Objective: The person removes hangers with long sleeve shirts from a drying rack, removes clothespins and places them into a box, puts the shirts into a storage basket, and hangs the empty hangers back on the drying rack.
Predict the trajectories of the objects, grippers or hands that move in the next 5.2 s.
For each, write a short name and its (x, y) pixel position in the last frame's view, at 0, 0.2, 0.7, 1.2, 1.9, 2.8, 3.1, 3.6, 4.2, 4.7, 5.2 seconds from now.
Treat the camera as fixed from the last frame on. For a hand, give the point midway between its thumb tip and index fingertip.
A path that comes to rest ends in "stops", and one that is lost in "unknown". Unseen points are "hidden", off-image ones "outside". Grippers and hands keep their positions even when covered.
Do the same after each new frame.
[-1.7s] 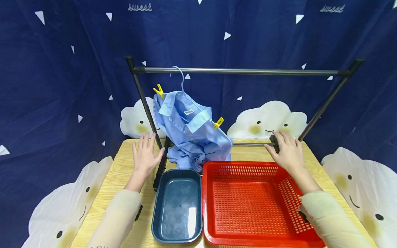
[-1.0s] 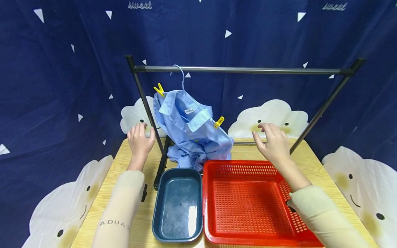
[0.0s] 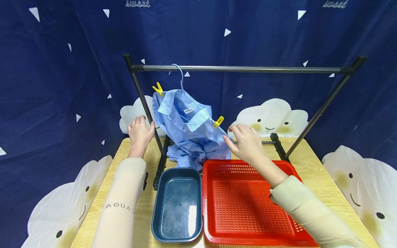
light blue long sleeve shirt: (191, 133) (191, 133) (191, 133) (191, 133) (192, 132) (198, 129) (202, 128) (206, 128) (209, 130) (214, 130) (218, 131)
light blue clothes hanger: (182, 89) (182, 89) (182, 89) (183, 89) (184, 89) (195, 81) (201, 80) (210, 84) (218, 89) (228, 92) (236, 96)
yellow clothespin: (159, 90) (159, 90) (159, 90) (159, 90) (159, 91) (170, 83) (173, 80) (176, 82) (179, 87) (185, 87) (188, 90)
yellow clothespin: (218, 122) (218, 122) (218, 122) (218, 122) (221, 120) (236, 112) (242, 113) (253, 117) (264, 122) (275, 124) (285, 128)
right hand: (229, 134) (227, 135) (225, 134) (225, 133) (228, 131) (243, 124) (248, 124) (258, 128) (269, 131) (280, 133) (289, 138)

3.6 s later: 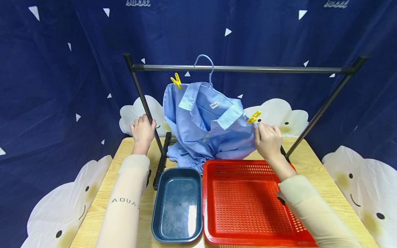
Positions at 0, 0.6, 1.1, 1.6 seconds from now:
light blue long sleeve shirt: (206, 128) (210, 130) (215, 130) (219, 131)
light blue clothes hanger: (210, 84) (219, 89) (228, 92) (236, 96)
yellow clothespin: (177, 81) (180, 86) (186, 87) (188, 90)
yellow clothespin: (254, 117) (265, 122) (276, 125) (286, 129)
right hand: (259, 128) (270, 131) (281, 133) (290, 138)

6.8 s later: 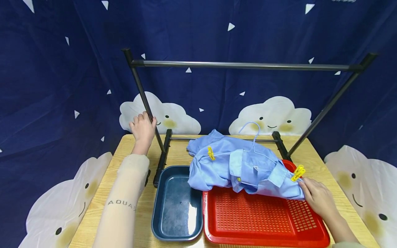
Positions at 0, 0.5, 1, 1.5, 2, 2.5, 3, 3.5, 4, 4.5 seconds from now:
left hand: (152, 117) (152, 116) (169, 120) (196, 132) (210, 145) (213, 148) (212, 149) (211, 150) (211, 148) (209, 145)

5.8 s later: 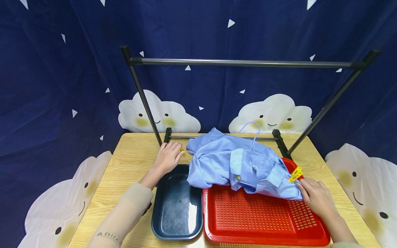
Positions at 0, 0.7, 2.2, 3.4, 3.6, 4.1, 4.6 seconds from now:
yellow clothespin: (182, 151) (179, 166) hidden (176, 185) stops
left hand: (185, 150) (183, 166) (183, 180) (183, 169) (182, 162) (201, 151) (234, 151)

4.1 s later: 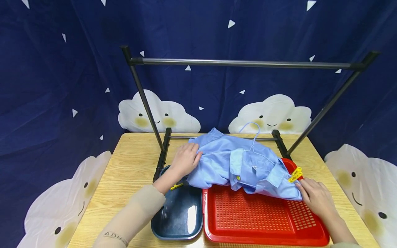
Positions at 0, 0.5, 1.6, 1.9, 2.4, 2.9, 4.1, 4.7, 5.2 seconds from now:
yellow clothespin: (295, 174) (295, 174) (295, 174) (295, 174) (295, 174) (296, 177) (295, 177) (295, 171) (286, 168)
left hand: (201, 151) (234, 151) (283, 164) (291, 166) (299, 170) (304, 172) (301, 171) (301, 165) (291, 163)

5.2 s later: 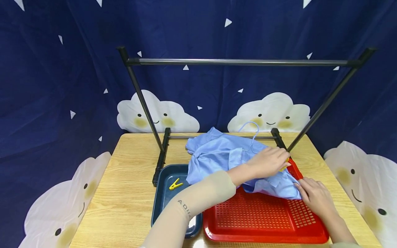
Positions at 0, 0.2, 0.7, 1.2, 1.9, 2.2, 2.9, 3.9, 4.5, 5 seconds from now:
light blue long sleeve shirt: (234, 158) (233, 156) (222, 153) (245, 171) (239, 164) stops
yellow clothespin: (285, 166) (281, 164) (264, 157) (247, 155) (218, 154) (201, 152) (179, 167) hidden hidden hidden
left hand: (289, 161) (284, 162) (266, 161) (250, 157) (221, 155) (206, 153) (183, 167) (181, 192) (183, 194) (184, 196)

